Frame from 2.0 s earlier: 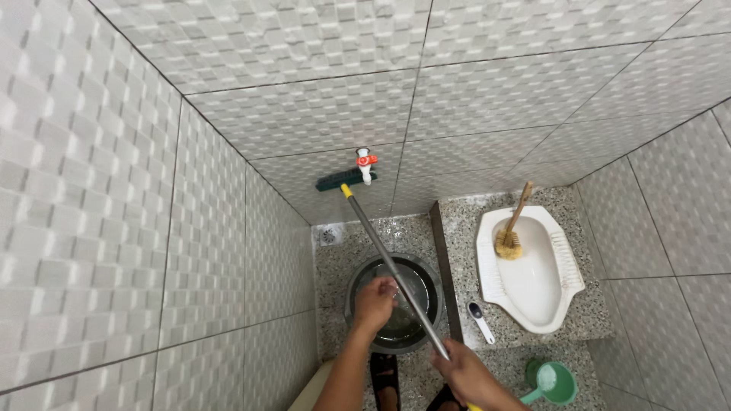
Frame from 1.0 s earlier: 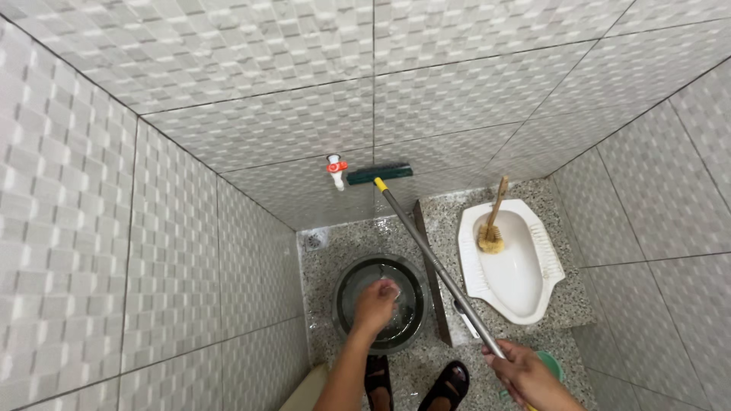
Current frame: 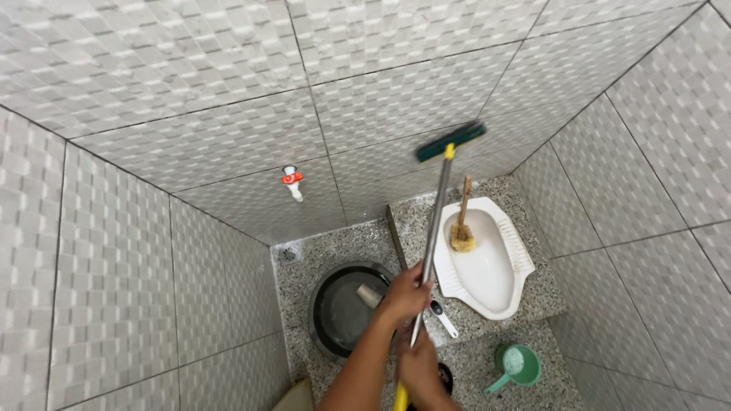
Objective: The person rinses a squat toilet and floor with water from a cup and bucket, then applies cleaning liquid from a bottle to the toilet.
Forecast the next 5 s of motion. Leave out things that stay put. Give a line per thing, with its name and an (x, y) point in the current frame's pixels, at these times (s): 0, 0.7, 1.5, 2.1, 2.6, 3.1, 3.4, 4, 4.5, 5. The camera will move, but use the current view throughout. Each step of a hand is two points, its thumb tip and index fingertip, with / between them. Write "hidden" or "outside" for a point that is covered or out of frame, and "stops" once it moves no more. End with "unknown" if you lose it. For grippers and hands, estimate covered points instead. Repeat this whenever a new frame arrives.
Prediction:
long-handled green scrub brush with yellow grip: (428, 253) (393, 271) (404, 284) (450, 282) (474, 286) (502, 268) (495, 266) (517, 252) (531, 251) (582, 261)
left hand: (429, 289)/(428, 264) (408, 292)/(401, 280) (408, 293)/(408, 283) (422, 301)/(420, 295) (469, 293)/(468, 277) (489, 284)/(486, 268) (482, 289)/(478, 272) (473, 274)/(471, 259) (485, 276)/(482, 263) (516, 275)/(512, 263)
right hand: (403, 339)/(402, 334) (414, 361)/(417, 360) (420, 351)/(422, 353) (455, 331)/(459, 332) (481, 334)/(483, 336) (531, 355)/(533, 356) (505, 317)/(509, 320) (522, 294)/(525, 296) (529, 286)/(532, 288) (583, 305)/(585, 306)

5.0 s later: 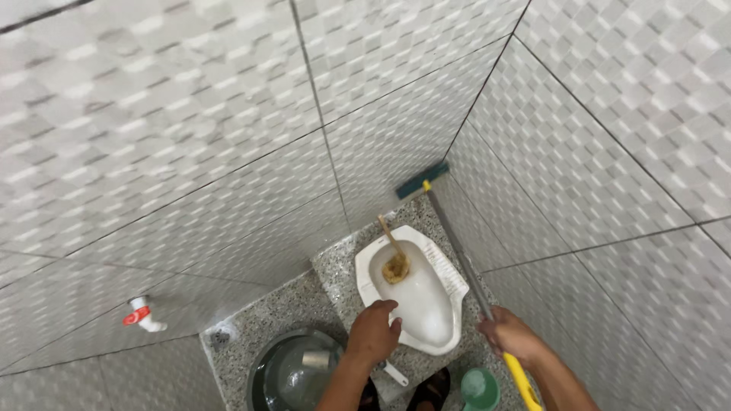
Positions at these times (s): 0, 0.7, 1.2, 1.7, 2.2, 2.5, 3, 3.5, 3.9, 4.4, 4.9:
long-handled green scrub brush with yellow grip: (471, 277) (471, 264) (470, 266) (428, 275) (395, 277) (395, 280) (356, 300) (317, 320) (301, 326) (285, 329) (288, 324)
left hand: (397, 320)/(394, 304) (431, 301)/(426, 287) (429, 308)/(424, 295) (417, 297)/(412, 283) (368, 336)/(363, 321) (356, 338)/(352, 322) (335, 333)/(332, 316) (311, 343)/(309, 328) (297, 349)/(293, 338) (282, 371)/(278, 357) (274, 390)/(269, 378)
right hand: (478, 326)/(481, 326) (485, 308)/(489, 307) (495, 330)/(498, 329) (468, 357)/(474, 353) (405, 308)/(408, 308) (429, 341)/(434, 340) (391, 367)/(398, 364) (354, 395)/(361, 394) (340, 392)/(346, 388) (330, 400)/(338, 394) (298, 357)/(303, 354)

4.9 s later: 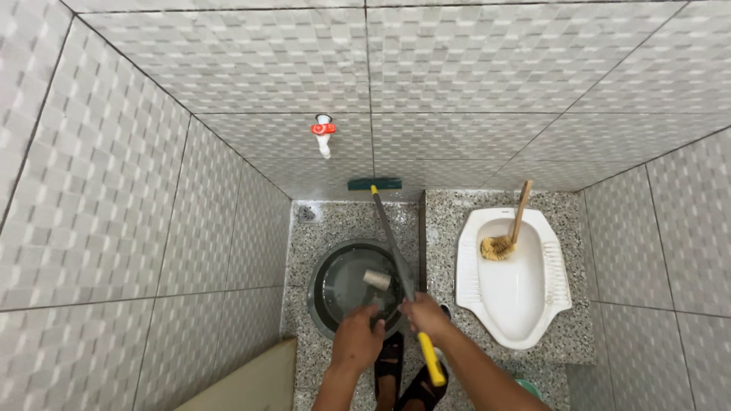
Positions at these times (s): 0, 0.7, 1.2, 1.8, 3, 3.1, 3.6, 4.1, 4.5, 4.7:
long-handled green scrub brush with yellow grip: (402, 272) (391, 265) (419, 270) (416, 264) (378, 262) (378, 262) (362, 256) (354, 251) (341, 251) (343, 248)
left hand: (380, 322)/(376, 309) (382, 317)/(380, 304) (371, 310)/(371, 298) (363, 301)/(364, 291) (363, 291)/(363, 281) (362, 287)/(362, 277) (346, 292)/(345, 281) (337, 286)/(336, 276) (328, 284)/(327, 275) (327, 288)/(326, 278)
right hand: (398, 306)/(403, 306) (394, 293)/(398, 298) (425, 335)/(429, 338) (416, 290)/(419, 294) (384, 320)/(386, 322) (383, 340)/(385, 343) (367, 287)/(368, 292) (355, 287)/(360, 290) (348, 291)/(352, 296) (347, 272)/(351, 277)

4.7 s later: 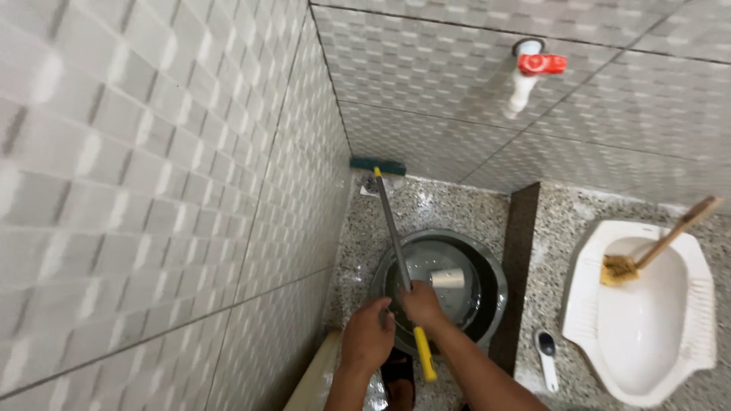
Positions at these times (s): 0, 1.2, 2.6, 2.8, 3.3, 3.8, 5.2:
long-handled green scrub brush with yellow grip: (400, 260) (405, 234) (412, 265) (409, 265) (434, 276) (437, 264) (464, 292)
left hand: (391, 313)/(388, 299) (379, 318)/(376, 304) (394, 314)/(390, 301) (396, 313)/(392, 298) (410, 315)/(406, 299) (400, 317)/(395, 301) (448, 333)/(443, 316)
right hand: (402, 290)/(404, 296) (406, 258)/(410, 251) (419, 308)/(421, 303) (414, 294)/(417, 292) (457, 376)/(456, 370) (440, 287)/(444, 288) (478, 409)/(480, 404)

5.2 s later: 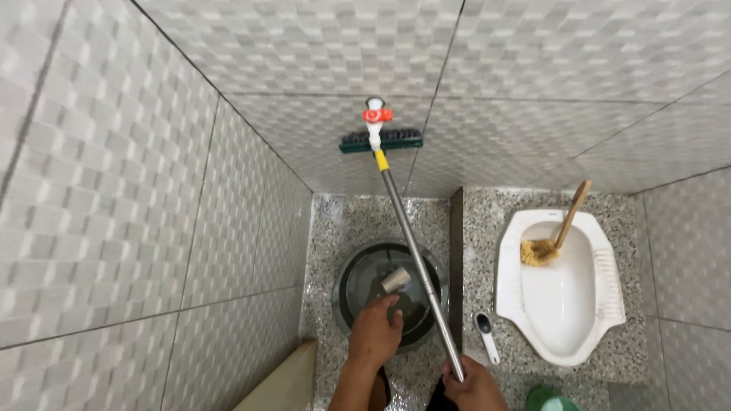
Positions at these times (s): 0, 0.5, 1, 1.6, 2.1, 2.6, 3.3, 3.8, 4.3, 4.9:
long-handled green scrub brush with yellow grip: (423, 274) (421, 278) (435, 269) (474, 287) (462, 284) (529, 288) (499, 292) (445, 283) (406, 276) (502, 355)
left hand: (399, 314)/(396, 299) (397, 305)/(395, 293) (397, 302)/(395, 290) (422, 307)/(420, 293) (421, 313)/(419, 300) (470, 315)/(469, 299) (469, 326)/(464, 307) (422, 329)/(417, 309) (389, 322)/(388, 305) (463, 378)/(467, 361)
right hand: (446, 380)/(448, 375) (420, 300)/(422, 305) (430, 277)/(434, 281) (477, 330)/(479, 334) (467, 304)/(468, 307) (567, 372)/(568, 370) (531, 366)/(530, 369) (450, 301)/(457, 313) (404, 293)/(409, 297) (505, 386)/(502, 383)

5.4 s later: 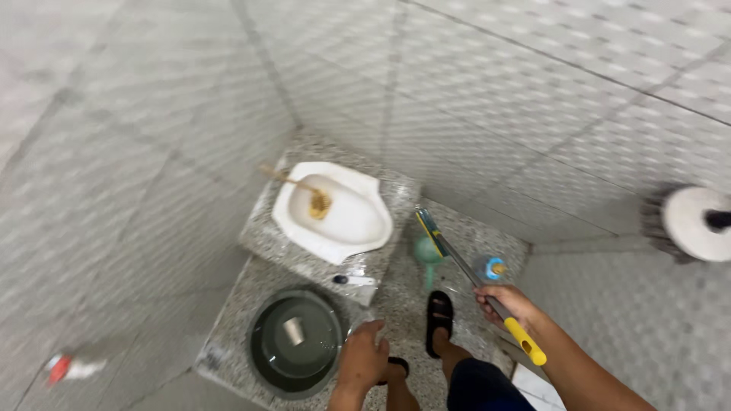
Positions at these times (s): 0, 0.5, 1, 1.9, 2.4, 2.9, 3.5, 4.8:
long-handled green scrub brush with yellow grip: (473, 281) (522, 274) (565, 244) (565, 244) (565, 244) hidden hidden hidden
small white cup: (294, 331) (294, 331) (294, 331) (294, 331) (294, 331) (294, 331) (269, 317) hidden
left hand: (385, 340)/(382, 322) (478, 298)/(476, 286) (506, 289)/(505, 280) (418, 299)/(412, 286) (299, 380)/(292, 369) (268, 372)/(263, 368) (279, 349)/(273, 348) (265, 373)/(248, 336)
right hand: (481, 290)/(481, 296) (538, 276)/(542, 282) (635, 259)/(615, 246) (475, 274)/(470, 271) (345, 316)/(343, 311) (289, 331)/(291, 321) (272, 327)/(266, 311) (237, 316)/(257, 255)

